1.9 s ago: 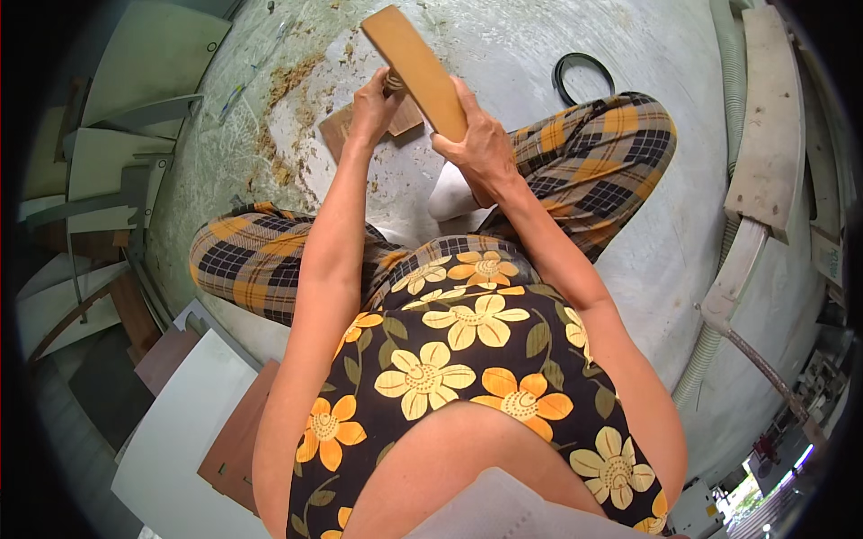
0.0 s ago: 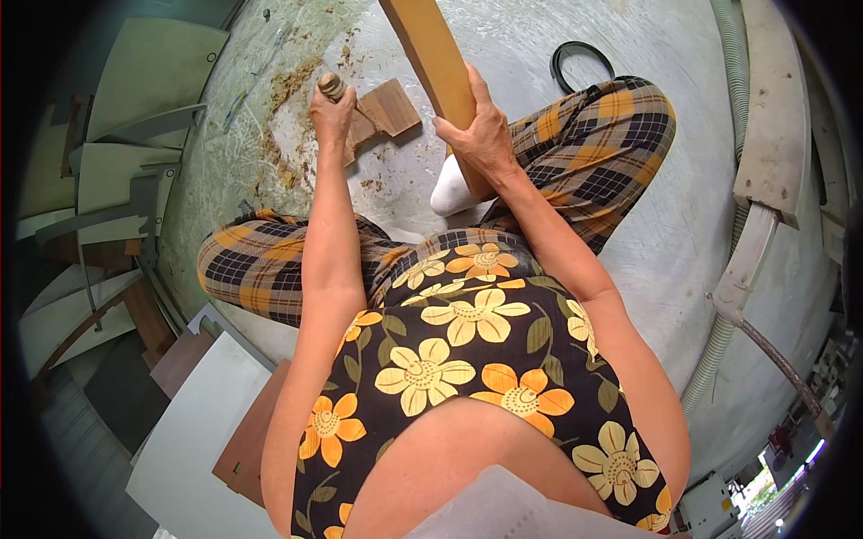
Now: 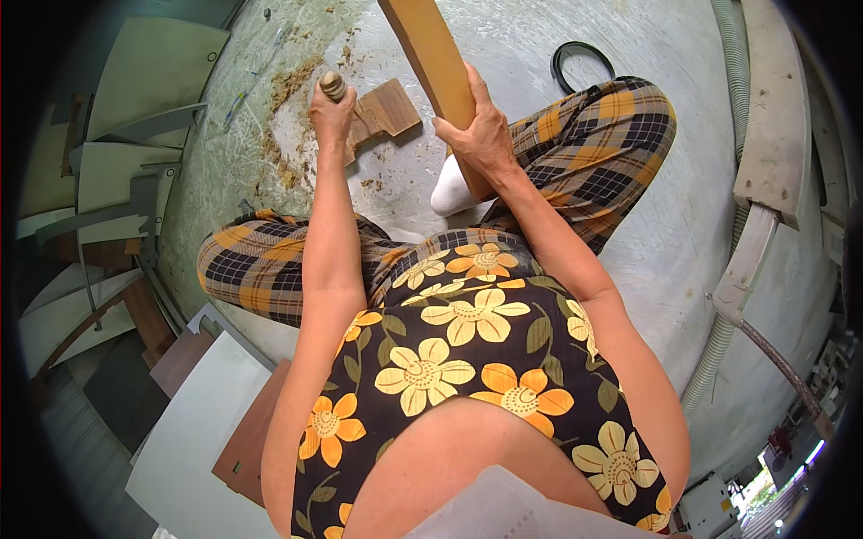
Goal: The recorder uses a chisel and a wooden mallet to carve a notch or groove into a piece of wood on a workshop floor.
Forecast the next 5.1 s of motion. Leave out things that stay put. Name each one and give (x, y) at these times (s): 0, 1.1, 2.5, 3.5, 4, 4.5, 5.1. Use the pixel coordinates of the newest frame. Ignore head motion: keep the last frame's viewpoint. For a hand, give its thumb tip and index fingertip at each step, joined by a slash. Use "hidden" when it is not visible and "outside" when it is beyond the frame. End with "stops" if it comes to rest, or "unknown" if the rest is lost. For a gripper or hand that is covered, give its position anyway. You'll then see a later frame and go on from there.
long wooden block mallet: (444, 78) (441, 79) (437, 99) (463, 99) (463, 88) (477, 83) (451, 107)
wooden-handled chisel: (334, 92) (363, 88) (395, 98) (404, 97) (399, 91) (399, 92) (392, 99)
notched wooden workpiece: (374, 116) (374, 116) (355, 124) (351, 126) (351, 126) (351, 126) (344, 128)
left hand: (351, 86)/(336, 82) (379, 87)/(364, 78) (418, 81)/(412, 67) (418, 89)/(419, 76) (411, 85)/(407, 66) (410, 86)/(406, 71) (411, 90)/(410, 78)
right hand: (440, 119)/(466, 61) (434, 123)/(461, 63) (447, 138)/(470, 87) (455, 133)/(476, 90) (457, 129)/(479, 85) (454, 134)/(481, 86) (447, 143)/(469, 98)

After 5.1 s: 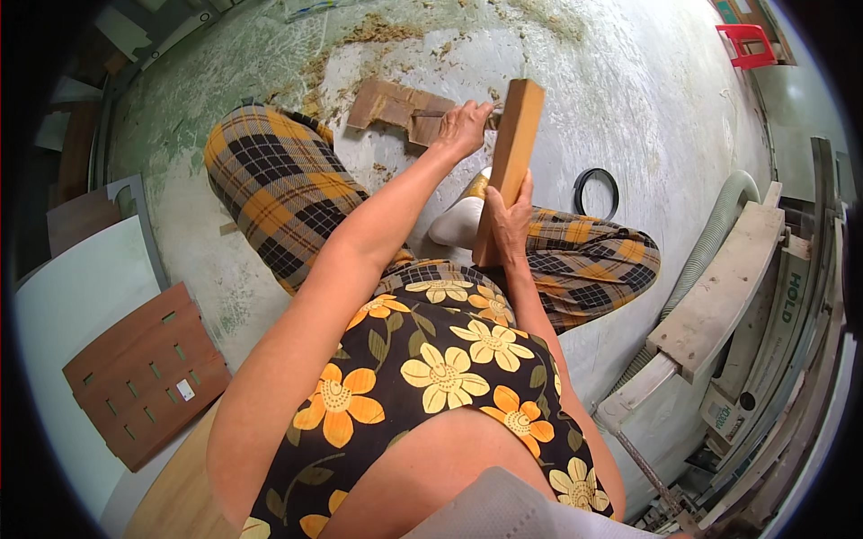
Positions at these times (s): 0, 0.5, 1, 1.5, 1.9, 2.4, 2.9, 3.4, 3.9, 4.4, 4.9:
long wooden block mallet: (511, 164) (523, 161) (539, 157) (503, 160) (528, 162) (507, 152) (507, 151) (496, 142) (491, 138) (469, 116) (394, 87)
wooden-handled chisel: (458, 117) (463, 112) (460, 111) (451, 110) (439, 75) (347, 85) (350, 90) (377, 104) (373, 111) (375, 110) (382, 101)
notched wooden workpiece: (402, 108) (400, 109) (400, 109) (391, 106) (389, 103) (396, 105) (417, 121) stops
left hand: (479, 122)/(487, 113) (478, 117)/(486, 103) (474, 114)/(483, 102) (468, 117)/(476, 106) (449, 76)/(446, 63) (361, 84)/(344, 73) (369, 80)/(349, 80) (383, 97)/(378, 100) (384, 103)/(376, 110) (386, 102)/(379, 112) (398, 100)/(389, 99)
right hand: (490, 189)/(527, 167) (498, 186)/(535, 164) (503, 183)/(544, 162) (484, 187)/(523, 161) (506, 179)/(534, 162) (488, 174)/(507, 154) (489, 170)/(509, 149) (479, 165)/(500, 141) (474, 163)/(496, 135) (460, 151)/(480, 109) (416, 117)/(416, 61)

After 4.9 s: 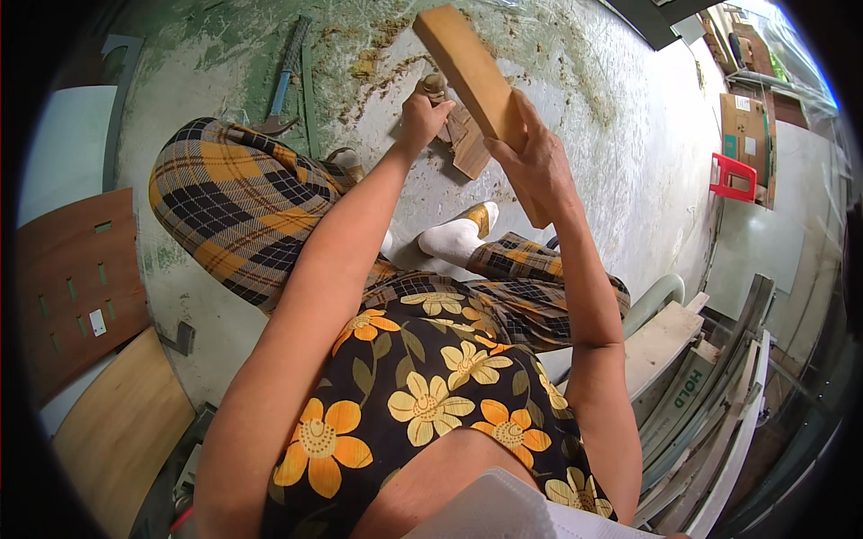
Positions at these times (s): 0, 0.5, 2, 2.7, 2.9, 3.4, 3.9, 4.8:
long wooden block mallet: (488, 102) (470, 95) (487, 103) (492, 103) (499, 94) (496, 111) (498, 100) (521, 96)
wooden-handled chisel: (434, 94) (441, 103) (449, 104) (456, 109) (455, 108) (460, 113) (458, 110) (454, 101)
left hand: (451, 102)/(441, 96) (457, 102)/(445, 91) (466, 110)/(457, 95) (470, 120)/(460, 99) (470, 120)/(456, 97) (472, 123)/(463, 101) (471, 120)/(462, 97) (466, 113)/(455, 96)
right hand: (494, 142)/(521, 92) (479, 120)/(485, 73) (495, 145)/(514, 95) (502, 147)/(521, 92) (504, 142)/(529, 83) (507, 153)/(525, 97) (507, 145)/(527, 90) (518, 143)/(547, 87)

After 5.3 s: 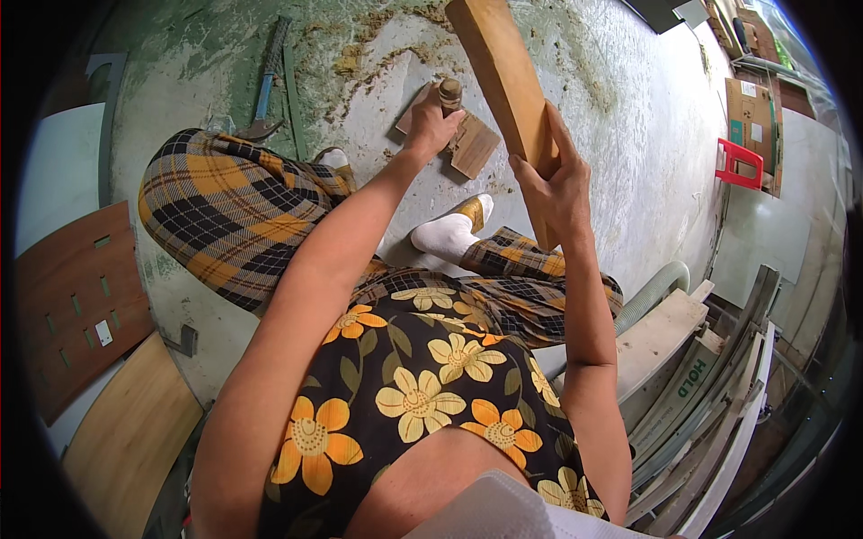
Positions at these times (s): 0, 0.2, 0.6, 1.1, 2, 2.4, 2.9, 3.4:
long wooden block mallet: (516, 108) (522, 106) (527, 90) (507, 95) (488, 118) (492, 119) (576, 187) (606, 194)
wooden-handled chisel: (449, 98) (450, 99) (451, 102) (461, 103) (455, 114) (457, 115) (458, 121) (461, 151)
left hand: (458, 109)/(448, 93) (460, 111)/(449, 94) (460, 113)/(448, 93) (469, 115)/(459, 95) (472, 119)/(459, 99) (473, 115)/(464, 95) (469, 131)/(462, 116) (467, 164)/(472, 143)
right hand: (515, 161)/(546, 108) (520, 163)/(552, 111) (517, 163)/(555, 101) (503, 163)/(530, 107) (503, 160)/(523, 102) (502, 163)/(524, 113) (567, 220)/(589, 186) (594, 215)/(607, 189)

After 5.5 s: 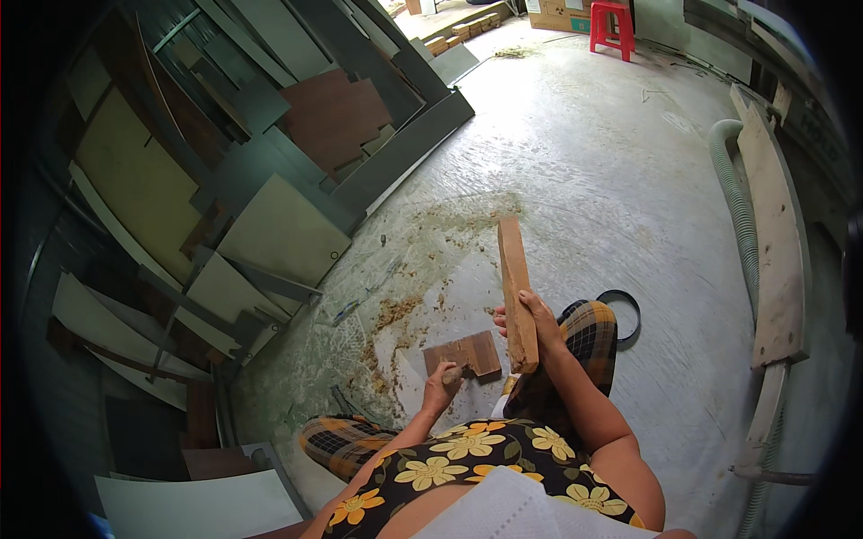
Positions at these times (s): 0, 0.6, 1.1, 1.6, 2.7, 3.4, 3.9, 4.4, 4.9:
long wooden block mallet: (516, 292) (516, 294) (503, 290) (489, 309) (474, 320) (412, 346) (398, 339) (424, 331) (433, 338)
wooden-handled chisel: (453, 373) (452, 367) (442, 364) (441, 362) (439, 359) (438, 359) (433, 360) stops
left hand: (462, 381)/(454, 365) (463, 374)/(454, 360) (454, 364)/(444, 356) (453, 359)/(444, 355) (450, 355)/(440, 353) (448, 357)/(433, 348) (445, 356)/(434, 351) stops
right hand: (523, 292)/(513, 290) (520, 292)/(511, 294) (505, 304)/(503, 290) (484, 328)/(490, 308) (478, 344)/(481, 316) (436, 362)/(416, 325) (428, 361)/(409, 323) (440, 349)/(430, 313) (448, 355)/(439, 318)

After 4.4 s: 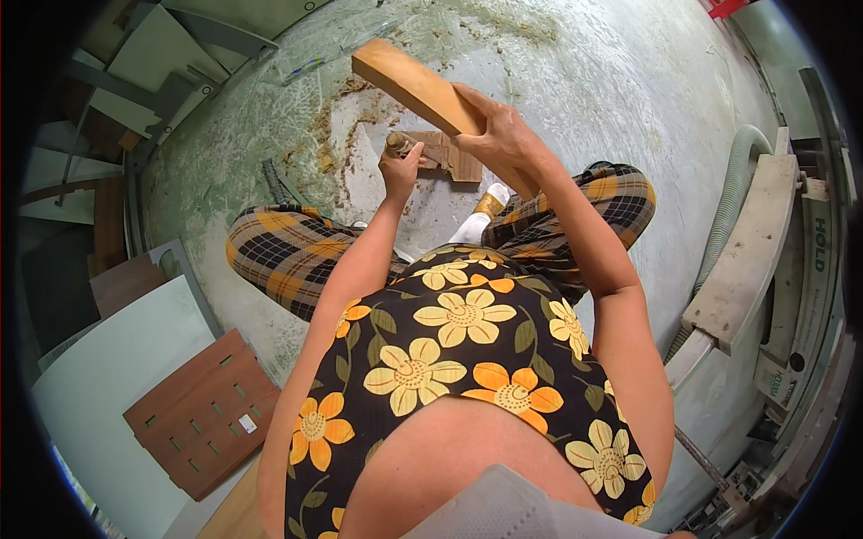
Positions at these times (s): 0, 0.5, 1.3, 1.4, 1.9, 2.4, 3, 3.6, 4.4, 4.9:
long wooden block mallet: (444, 109) (450, 122) (447, 123) (440, 122) (415, 136) (401, 130) (426, 140) (495, 110) (472, 116) (436, 114)
right hand: (462, 140)/(458, 89) (467, 151)/(465, 101) (466, 152)/(461, 105) (460, 152)/(456, 102) (438, 163)/(432, 117) (431, 156)/(423, 108) (441, 158)/(442, 125) (492, 135)/(497, 105) (478, 151)/(484, 112) (457, 148)/(459, 103)

